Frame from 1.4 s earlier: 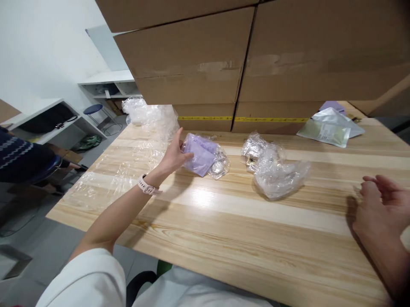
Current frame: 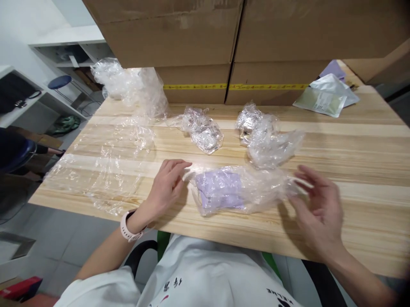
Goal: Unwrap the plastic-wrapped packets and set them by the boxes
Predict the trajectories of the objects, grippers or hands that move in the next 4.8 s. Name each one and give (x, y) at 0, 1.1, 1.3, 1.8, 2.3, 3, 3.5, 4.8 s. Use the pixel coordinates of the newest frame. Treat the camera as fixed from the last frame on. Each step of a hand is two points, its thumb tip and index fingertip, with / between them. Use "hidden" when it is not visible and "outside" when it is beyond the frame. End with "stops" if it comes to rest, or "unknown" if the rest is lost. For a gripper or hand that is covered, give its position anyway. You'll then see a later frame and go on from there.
flat purple packets: (220, 190) (213, 193) (209, 195) (313, 187) (351, 120) (346, 126) stops
clear plastic wrap sheet: (243, 189) (231, 222) (247, 222) (235, 215) (237, 203) (172, 185) (112, 164) (112, 164)
crumpled clear plastic film: (146, 92) (146, 92) (146, 92) (146, 92) (146, 92) (146, 92) (146, 92) (211, 159)
left hand: (180, 175)/(192, 165) (189, 160)/(190, 170) (185, 157)/(187, 166) (181, 156)/(182, 164) (182, 160)/(186, 151) (129, 160)/(114, 155) (92, 137)/(79, 128) (200, 137)/(209, 141)
right hand: (290, 191)/(308, 168) (251, 220)/(233, 214) (215, 195)/(190, 177) (302, 179)/(285, 176) (365, 121)/(360, 113) (222, 213)/(202, 209) (199, 159)/(196, 137) (232, 183)/(242, 156)

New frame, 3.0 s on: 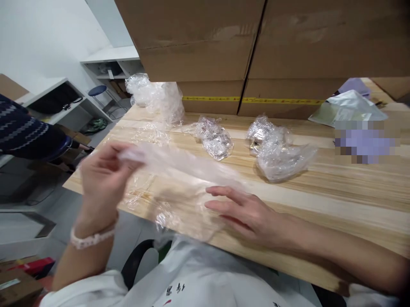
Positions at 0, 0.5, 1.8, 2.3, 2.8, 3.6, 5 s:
clear plastic wrap sheet: (183, 183) (135, 158) stops
crumpled clear plastic film: (167, 102) (167, 102) (220, 165) (232, 167) (221, 154) (214, 174) (222, 161)
small pink packet: hidden hidden (213, 164) (221, 187) (215, 168) (210, 168) (203, 177)
left hand: (150, 157)/(139, 151) (120, 137)/(111, 128) (211, 143)/(219, 147) (234, 184)/(239, 172) (222, 173)/(223, 153) (213, 156)/(213, 151) (203, 152)/(216, 154)
right hand: (226, 216)/(207, 209) (208, 164)/(208, 143) (238, 188)/(248, 162) (247, 142)/(252, 146) (262, 133)/(263, 125) (251, 177)/(243, 173) (223, 154)/(226, 156)

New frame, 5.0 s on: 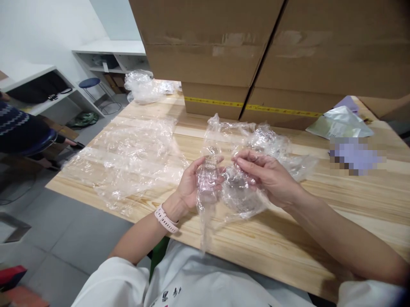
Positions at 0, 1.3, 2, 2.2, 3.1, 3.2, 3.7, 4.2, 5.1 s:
flat purple packets: (356, 157) (356, 157) (356, 157) (356, 157) (356, 157) (356, 157) (356, 157) (356, 157) (342, 108)
crumpled clear plastic film: (224, 166) (261, 167) (213, 162) (214, 171) (207, 184) (226, 212) (262, 211) outside (356, 112)
small pink packet: (208, 183) (208, 192) (203, 179) (220, 179) (294, 157) (352, 156) (299, 204) (262, 238) (262, 238)
small gold-brown packet: (209, 166) (211, 170) (202, 161) (204, 159) hidden hidden hidden hidden (266, 213)
left hand: (208, 157)/(222, 159) (209, 162)/(214, 163) (197, 157)/(205, 158) (198, 156)/(202, 154) (170, 153)/(171, 159) (161, 155)/(166, 161) (271, 135)/(242, 141) outside (314, 189)/(313, 183)
right hand: (234, 162)/(234, 163) (292, 94)/(284, 110) (205, 198)/(194, 186) (216, 184)/(211, 181) (311, 145)/(310, 147) (359, 137)/(368, 139) (260, 215)/(252, 201) outside (324, 123)/(344, 116)

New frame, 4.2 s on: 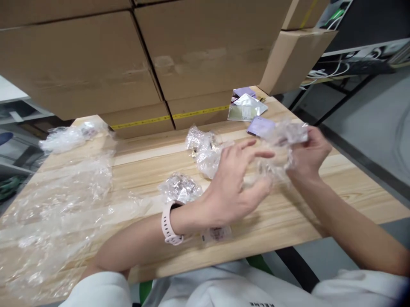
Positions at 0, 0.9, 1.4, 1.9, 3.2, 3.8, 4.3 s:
flat purple packets: (261, 127) (242, 100) (243, 97) (244, 106) stops
wide clear plastic sheet: (51, 226) (51, 226) (51, 226) (51, 226) (57, 211) (81, 187) (85, 193)
clear plastic wrap sheet: (67, 217) (67, 217) (67, 217) (67, 217) (70, 203) (90, 182) (92, 193)
crumpled clear plastic film: (281, 149) (252, 99) (252, 98) (268, 99) hidden hidden hidden
left hand: (271, 180)/(277, 163) (243, 167)/(243, 162) (252, 166)/(250, 165) (215, 164)/(220, 134) (99, 218)/(87, 210) (87, 201)/(87, 188) (100, 197)/(96, 176)
right hand: (281, 137)/(283, 129) (238, 112)/(248, 103) (239, 106)/(248, 100) (270, 109)/(269, 111) unknown

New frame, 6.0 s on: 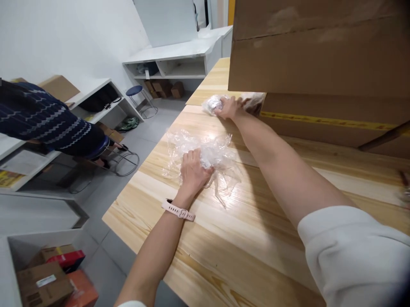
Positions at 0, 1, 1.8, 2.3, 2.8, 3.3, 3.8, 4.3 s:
wide clear plastic sheet: (202, 159) (185, 151) (183, 148) (172, 123) (199, 115) (232, 105) stops
clear plastic wrap sheet: (206, 161) (189, 150) (188, 148) (174, 123) (201, 115) (235, 106) stops
plastic-wrapped silver packets: (381, 297) (381, 297) (381, 297) (381, 297) (381, 297) (376, 283) (405, 245) outside
crinkled clear plastic wrapper: hidden (275, 270) (275, 270) (275, 270) (275, 270) (275, 270) (310, 233) (310, 260)
pair of small dark and gold packets: hidden hidden hidden (294, 260) (294, 260) (294, 260) (326, 228) (323, 251)
round plastic-wrapped bundle: (216, 105) (221, 103) (231, 144) (324, 200) stops
left hand: (208, 165)/(201, 154) (192, 156)/(185, 153) (191, 157)/(184, 151) (186, 131)/(179, 124) unknown
right hand: (214, 109)/(218, 101) (197, 119)/(197, 106) (225, 150)/(231, 138) (342, 244)/(321, 202) outside outside outside/(387, 299) outside

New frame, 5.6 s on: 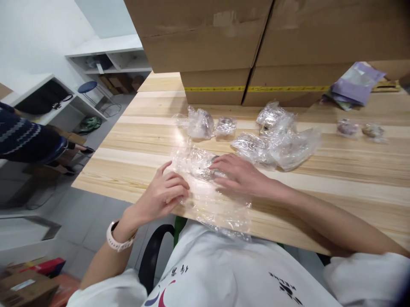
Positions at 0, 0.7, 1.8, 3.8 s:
pair of small dark and gold packets: (206, 168) (201, 175) (221, 178) (341, 115)
left hand: (182, 192)/(186, 199) (153, 167)/(160, 170) (185, 173)/(184, 175) unknown
right hand: (217, 180)/(211, 173) (260, 179)/(261, 175) (219, 179)/(215, 174) (358, 142)/(362, 135)

